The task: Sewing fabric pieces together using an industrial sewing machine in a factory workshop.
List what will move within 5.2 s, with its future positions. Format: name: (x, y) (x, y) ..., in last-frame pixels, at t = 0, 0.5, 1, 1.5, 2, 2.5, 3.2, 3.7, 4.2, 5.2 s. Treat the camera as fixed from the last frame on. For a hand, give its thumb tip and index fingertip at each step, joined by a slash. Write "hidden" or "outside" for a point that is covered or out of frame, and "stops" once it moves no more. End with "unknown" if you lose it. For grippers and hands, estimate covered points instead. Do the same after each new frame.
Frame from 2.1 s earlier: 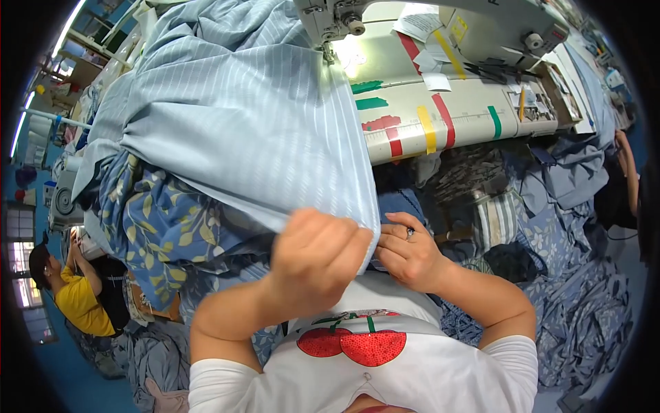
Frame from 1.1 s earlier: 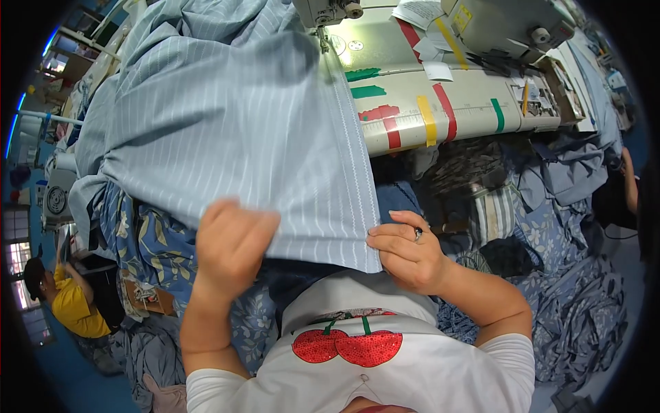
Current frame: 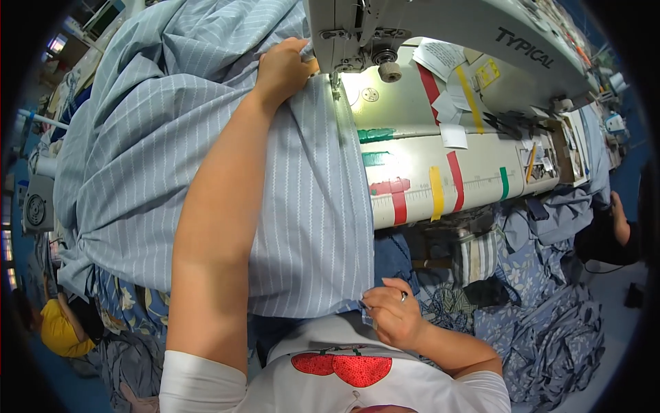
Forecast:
light blue striped fabric with floral backing: (206, 165) (226, 131) (243, 117) (227, 124) (176, 104) (202, 94) (209, 122) (212, 125) (208, 127) (202, 99)
narrow blue striped fabric strip: (367, 316) (358, 285) (340, 223) (360, 211) (365, 185) (409, 192) (350, 227) hidden hidden (352, 224)
left hand: (319, 63)/(312, 47) (314, 38)/(311, 29) (307, 21)/(306, 9) (175, 173)/(157, 102) (59, 124)/(48, 122) (209, 171)/(200, 147) (296, 228)/(317, 199) (323, 210)/(342, 180) (316, 196)/(333, 165) (319, 56)/(327, 46)
right hand: (378, 318)/(374, 315) (376, 289)/(374, 287) (362, 232)/(357, 226) (373, 208)/(366, 203) (358, 170)/(359, 168) (386, 146)/(390, 146) (363, 216)/(354, 214) (361, 228)/(357, 223) (363, 237)/(353, 229) (366, 221)/(353, 208)

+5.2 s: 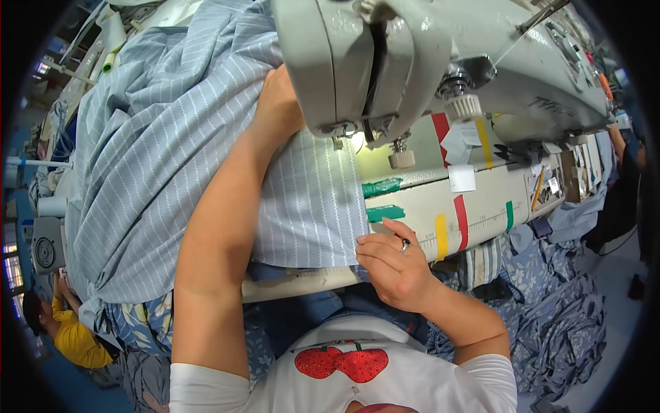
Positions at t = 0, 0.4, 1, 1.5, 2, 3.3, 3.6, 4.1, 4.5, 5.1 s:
light blue striped fabric with floral backing: (196, 160) (174, 137) (186, 147) (183, 157) (180, 163) (167, 146) (169, 149) (167, 161) (171, 163) (169, 154)
narrow blue striped fabric strip: (360, 273) (365, 250) (371, 248) (361, 249) (359, 245) (358, 230) (360, 237) (370, 218) stops
left hand: (316, 87)/(324, 74) (320, 67)/(324, 52) (325, 209)/(333, 189) (335, 205)/(347, 189) (337, 212)/(350, 199) (329, 184)/(341, 167) (329, 183)/(340, 167) (330, 175)/(339, 164) (342, 172)/(339, 160) (331, 179)/(336, 167)
right hand: (373, 267)/(360, 260) (369, 224)/(356, 213) (365, 210)/(356, 203) (371, 241)/(364, 231) (372, 243)/(363, 235) (370, 215)/(355, 190) (372, 217)/(355, 195) (523, 199)/(527, 189) (517, 168)/(510, 150) (468, 194)/(468, 186)

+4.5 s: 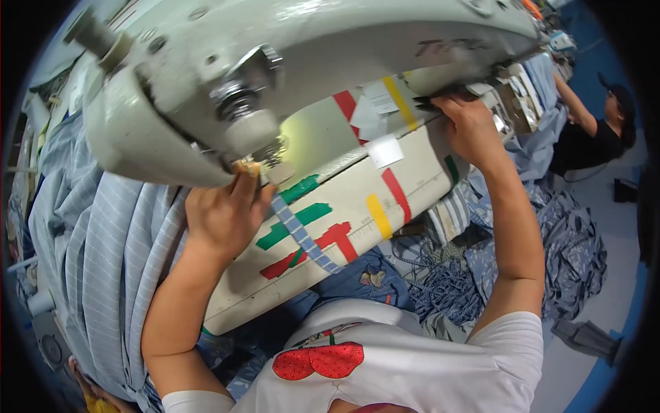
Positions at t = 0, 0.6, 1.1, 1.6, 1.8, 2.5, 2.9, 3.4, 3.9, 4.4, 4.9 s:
light blue striped fabric with floral backing: (108, 237) (105, 229) (105, 229) (103, 229) (102, 227) (107, 218) (106, 219) (105, 221) (105, 213) (111, 212) (119, 206)
narrow blue striped fabric strip: (299, 233) (299, 233) (299, 233) (299, 233) (299, 233) (299, 233) (299, 233) (299, 233) (299, 233) (295, 208) (297, 208)
metal thread snips: (435, 102) hidden hidden hidden hidden hidden hidden hidden (314, 146) hidden hidden
left hand: (261, 185)/(252, 176) (251, 197)/(251, 185) (251, 188)/(248, 181) (238, 189)/(237, 180) (237, 192)/(237, 172) (241, 188)/(241, 162) (242, 188)/(242, 162) (241, 185)/(240, 160) (240, 187)/(240, 163) (252, 199)/(252, 183) (257, 200)/(258, 185)
right hand: (452, 118)/(439, 102) (398, 165)/(393, 157) (301, 171)/(313, 159) (290, 165)/(296, 156) (284, 157)/(297, 153) (286, 157)/(299, 153) (286, 156)/(298, 152) (287, 156)/(300, 152) (317, 152)/(321, 140) (321, 251)/(310, 234) (323, 256)/(312, 240)

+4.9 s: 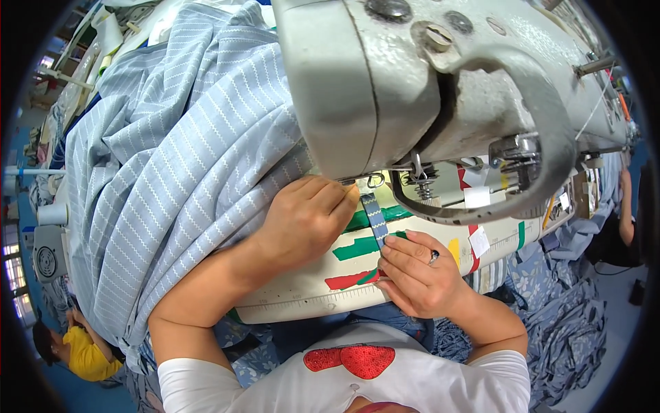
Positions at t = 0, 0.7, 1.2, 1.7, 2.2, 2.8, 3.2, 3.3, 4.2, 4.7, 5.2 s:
light blue striped fabric with floral backing: (186, 160) (189, 153) (193, 154) (188, 162) (159, 202) (223, 275) (211, 250) (211, 251) (213, 272) (222, 272) (237, 279)
narrow blue striped fabric strip: (378, 227) (367, 226) (361, 224) (364, 223) (413, 228) stops
left hand: (346, 208)/(353, 193) (337, 211)/(339, 198) (330, 206)/(328, 198) (328, 192)/(329, 178) (207, 345)/(202, 338) (195, 195)/(182, 183) (154, 225)/(146, 234) (150, 228)/(141, 237) (212, 186)/(212, 166) (139, 179)/(142, 179) (158, 192)/(144, 198)
right hand: (387, 281)/(384, 264) (381, 294)/(373, 269) (377, 300)/(366, 269) (377, 298)/(369, 266) (312, 357)/(298, 329) (352, 363)/(347, 363) (499, 205)/(509, 188) (515, 211)/(527, 197) (409, 306)/(414, 295) (280, 371)/(261, 338) (346, 345)/(329, 318)

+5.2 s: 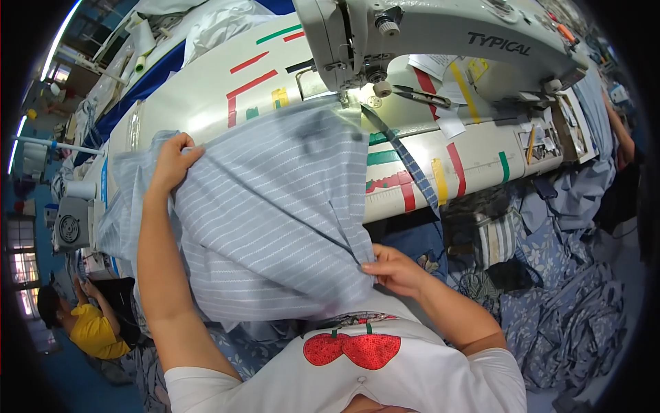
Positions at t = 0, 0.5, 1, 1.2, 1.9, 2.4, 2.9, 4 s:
light blue striped fabric with floral backing: (263, 212) (281, 221) (271, 213) (273, 215) (269, 220) (216, 183) (255, 218) (264, 219)
left hand: (201, 148)/(188, 153) (185, 144)/(173, 153) (200, 160)/(189, 167) (191, 171)/(183, 174) (175, 198)/(170, 198) (126, 158)/(126, 162) (141, 194)/(141, 191) (146, 175)/(142, 170)
right hand: (358, 274)/(343, 256) (391, 346)/(362, 322) (364, 245)/(352, 231) (352, 265)/(338, 253) (337, 270)/(320, 252) (244, 300)/(218, 276) (325, 269)/(311, 248) (386, 279)/(392, 281)

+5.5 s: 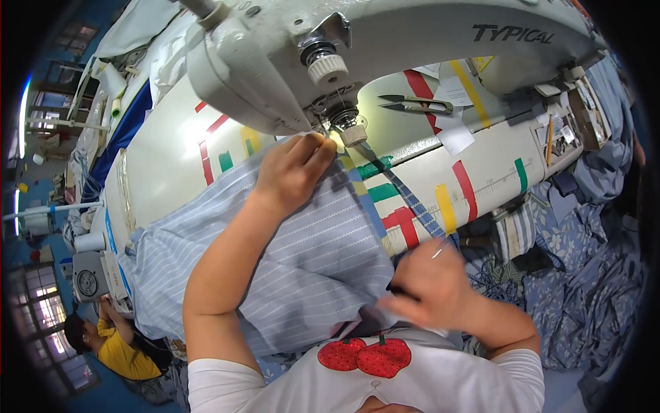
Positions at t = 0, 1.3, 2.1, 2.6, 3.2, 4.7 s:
light blue striped fabric with floral backing: (284, 258) (288, 251) (286, 250) (286, 247) (268, 249) (263, 235)
narrow blue striped fabric strip: (408, 198) (382, 182) (359, 198) (367, 210) (380, 216) (401, 234)
left hand: (324, 158)/(336, 143) (319, 158)/(328, 147) (318, 158)/(329, 146) (315, 158)/(327, 143) (332, 189)/(334, 157) (336, 194)/(340, 159)
right hand: (387, 297)/(404, 287) (414, 219)/(407, 198) (388, 250)/(385, 232) (391, 259)/(381, 236) (394, 254)/(385, 238) (349, 136)/(345, 109)

